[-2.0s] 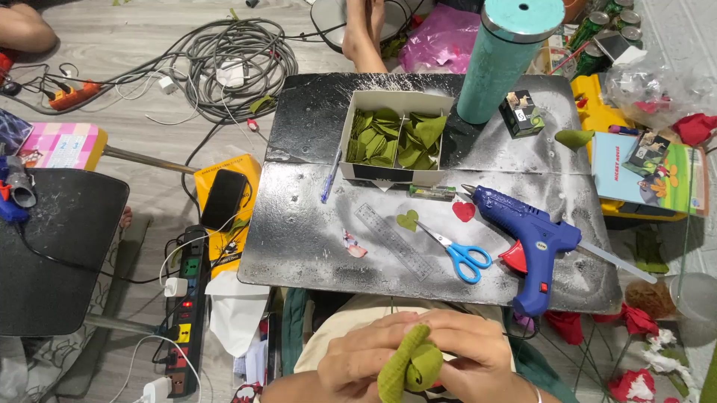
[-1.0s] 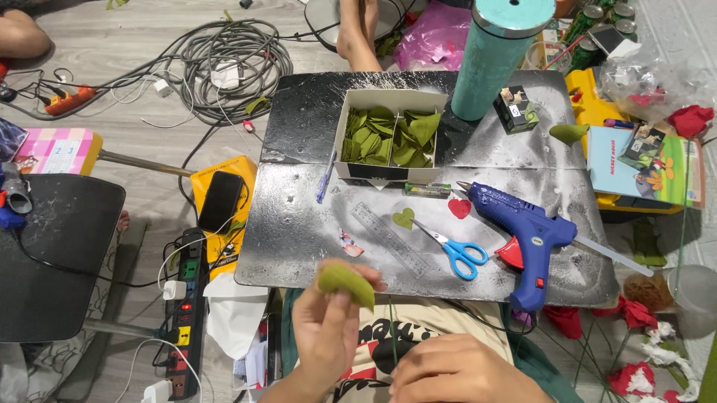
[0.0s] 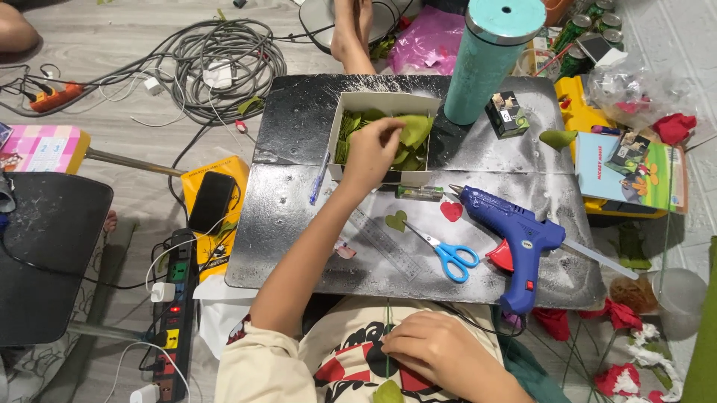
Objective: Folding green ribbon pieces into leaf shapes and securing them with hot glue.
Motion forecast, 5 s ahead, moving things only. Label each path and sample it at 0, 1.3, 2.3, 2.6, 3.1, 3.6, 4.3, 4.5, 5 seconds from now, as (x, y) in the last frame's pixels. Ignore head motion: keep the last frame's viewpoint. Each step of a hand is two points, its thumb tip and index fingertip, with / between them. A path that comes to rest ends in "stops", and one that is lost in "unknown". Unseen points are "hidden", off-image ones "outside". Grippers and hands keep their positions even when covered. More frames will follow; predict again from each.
small green ribbon leaf piece: hidden (348, 127) (344, 127) (353, 136) (411, 288) (414, 318) (383, 100) hidden hidden
green lighter: (420, 193) (420, 193) (406, 139) (402, 161) stops
left hand: (399, 131)/(407, 124) (339, 146)/(338, 133) (340, 147)/(338, 132) (346, 149)/(345, 138) (403, 298)/(394, 265) (418, 317)/(415, 280) (372, 254)/(366, 227) stops
right hand: (387, 355)/(385, 350) (430, 127)/(430, 104) (409, 136)/(420, 135) (384, 138)/(394, 120) (426, 289)/(423, 281) (426, 317)/(427, 311) (393, 101)/(391, 99) (374, 103)/(375, 104) (376, 102)/(379, 100)

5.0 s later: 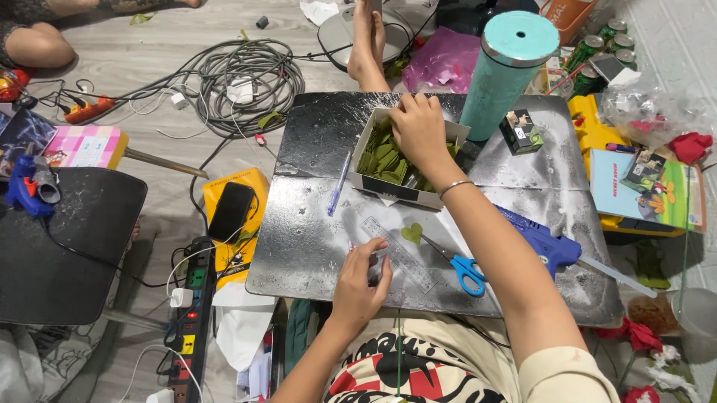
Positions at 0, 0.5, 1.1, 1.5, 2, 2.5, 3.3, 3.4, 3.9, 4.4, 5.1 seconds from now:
small green ribbon leaf piece: hidden hidden hidden (403, 308) (412, 312) (396, 288) (420, 301) (421, 302) (417, 301) (409, 297) (415, 295)
blue-handled scissors: (460, 266) (460, 266) (460, 266) (460, 266) (460, 266) (456, 273) (464, 321) (466, 321) (465, 328) (473, 329) (503, 319)
left hand: (388, 264)/(384, 242) (389, 263)/(386, 243) (373, 254)/(372, 238) (413, 316)/(410, 297) (428, 312)/(430, 307) (406, 299)/(401, 268) (415, 314)/(395, 260) (416, 311)/(398, 261) (410, 304)/(405, 267) (418, 310)/(396, 257) (420, 306)/(408, 258)
right hand: (394, 118)/(396, 117) (383, 157)/(387, 151) (393, 173)/(390, 169) (421, 316)/(424, 304) (435, 314)/(436, 309) (452, 282)/(461, 269) (439, 325)/(412, 296) (439, 323)/(411, 292) (436, 309)/(420, 288) (440, 334)/(434, 282) (469, 315)/(472, 268)

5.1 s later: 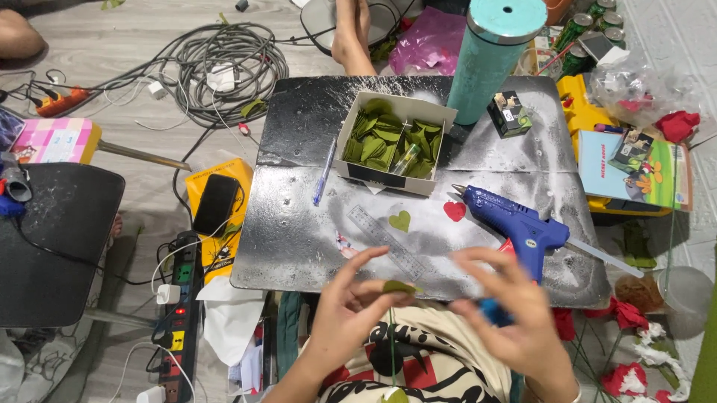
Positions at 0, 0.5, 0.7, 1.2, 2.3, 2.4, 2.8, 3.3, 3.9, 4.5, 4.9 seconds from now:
small green ribbon leaf piece: (399, 287) (414, 308) (412, 310) (407, 307) (393, 307) (400, 297) (396, 291) (403, 312) (377, 272) (392, 318) (375, 292)
blue-handled scissors: (488, 310) (458, 305) (452, 307) (449, 315) (435, 305) (441, 305) (450, 321) (439, 311) (459, 324) (437, 314) (469, 324)
left hand: (404, 298)/(391, 249) (402, 304)/(399, 250) (400, 306)/(397, 253) (404, 316)/(404, 271) (382, 309)/(374, 252) (381, 307)/(368, 248) (384, 296)/(364, 238) (379, 308)/(374, 249) (371, 286)/(347, 234) (392, 314)/(370, 259) (378, 299)/(350, 246)
right hand: (454, 306)/(456, 258) (429, 312)/(411, 293) (421, 311)/(411, 299) (422, 311)/(428, 308) (398, 309)/(397, 310) (413, 311)/(404, 315) (404, 329)/(397, 268) (397, 302)/(386, 297) (423, 329)/(422, 283) (411, 309)/(403, 306) (428, 330)/(428, 284)

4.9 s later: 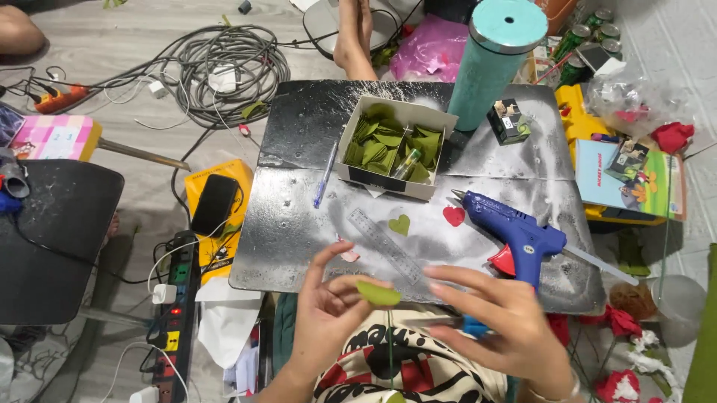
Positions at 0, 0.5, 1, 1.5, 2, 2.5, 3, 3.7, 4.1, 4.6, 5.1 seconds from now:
small green ribbon leaf piece: (379, 293) (400, 319) (397, 321) (395, 322) (386, 286) (397, 317) (389, 284) (398, 317) (384, 274) (378, 294) (379, 302)
blue-handled scissors: (473, 326) (462, 326) (451, 327) (452, 309) (472, 316) (457, 302) (499, 319) (442, 299) (487, 303) (495, 310) (478, 311)
left hand: (381, 301)/(354, 248) (397, 318)/(376, 270) (386, 318)/(372, 261) (395, 312)/(376, 268) (387, 294)/(362, 237) (392, 311)/(369, 254) (383, 284)/(361, 239) (385, 308)/(376, 257) (373, 282)/(361, 234) (371, 290)/(351, 247) (370, 299)/(355, 258)
right hand: (431, 332)/(432, 287) (415, 315)/(413, 304) (415, 327)/(403, 285) (412, 316)/(404, 308) (430, 319)/(425, 276) (408, 308)/(401, 299) (470, 315)/(475, 288) (395, 302)/(392, 291) (434, 321)/(453, 296) (440, 331)/(469, 239) (446, 304)/(435, 261)

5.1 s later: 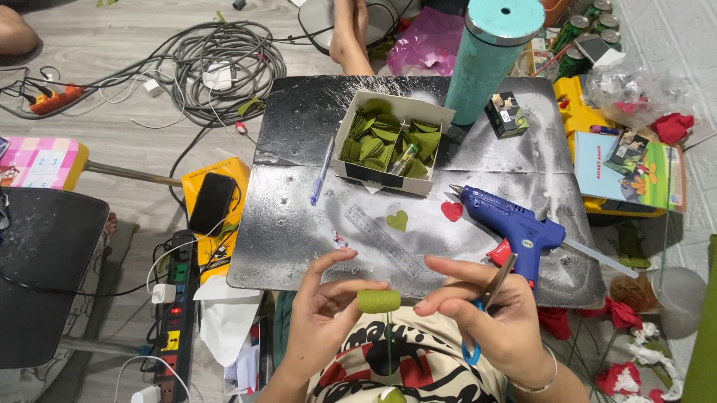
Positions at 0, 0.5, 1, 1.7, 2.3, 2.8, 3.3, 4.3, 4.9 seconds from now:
small green ribbon leaf piece: (379, 300) (365, 320) (389, 328) (365, 285) (389, 326) (408, 314) (377, 301) (393, 299) (386, 295)
blue-handled scissors: (478, 308) (473, 329) (486, 329) (506, 328) (470, 315) (445, 307) (443, 309) (443, 311) (498, 314)
left hand: (370, 298)/(353, 256) (369, 316)/(344, 265) (387, 325)/(362, 283) (371, 288)/(348, 251) (380, 316)/(379, 274) (395, 310)/(385, 273) (382, 298)/(360, 259) (389, 302)/(370, 265) (384, 295)/(362, 254)
right hand: (446, 302)/(434, 258) (438, 329)/(417, 297) (412, 327)/(385, 306) (450, 340)/(448, 311) (397, 312)/(386, 306) (400, 324)/(410, 319) (412, 309)/(398, 281) (411, 311)/(404, 276) (471, 335)/(483, 289)

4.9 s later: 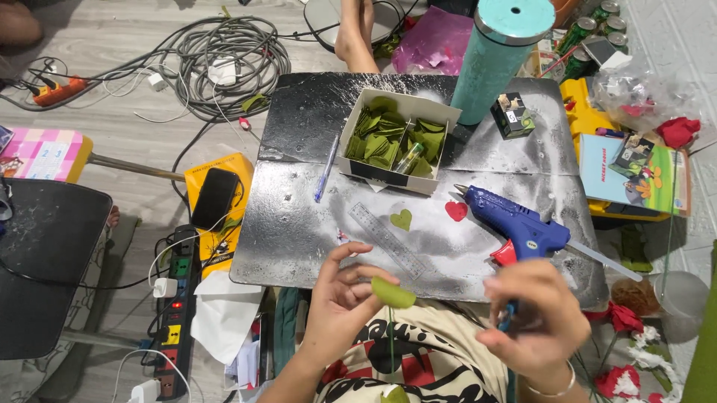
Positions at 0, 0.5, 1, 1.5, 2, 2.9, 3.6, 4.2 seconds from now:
small green ribbon leaf piece: (392, 293) (388, 315) (389, 326) (399, 334) (402, 329) (396, 325) (402, 329) (390, 322)
blue-handled scissors: (506, 315) (443, 300) (473, 343) (470, 331) hidden hidden (466, 332) (448, 319)
left hand: (389, 293)/(368, 252) (388, 311)/(385, 271) (387, 321)/(390, 316) (403, 332)/(407, 326) (411, 327)/(410, 325) (395, 325)/(377, 293) (392, 332)/(365, 296) (374, 327)/(359, 289)
right hand: (479, 336)/(492, 289) (444, 304)/(421, 272) (439, 347)/(440, 317) (429, 347)/(413, 328) (425, 324)/(421, 317) (426, 345)/(406, 322) (428, 329)/(400, 315) (398, 332)/(390, 323)

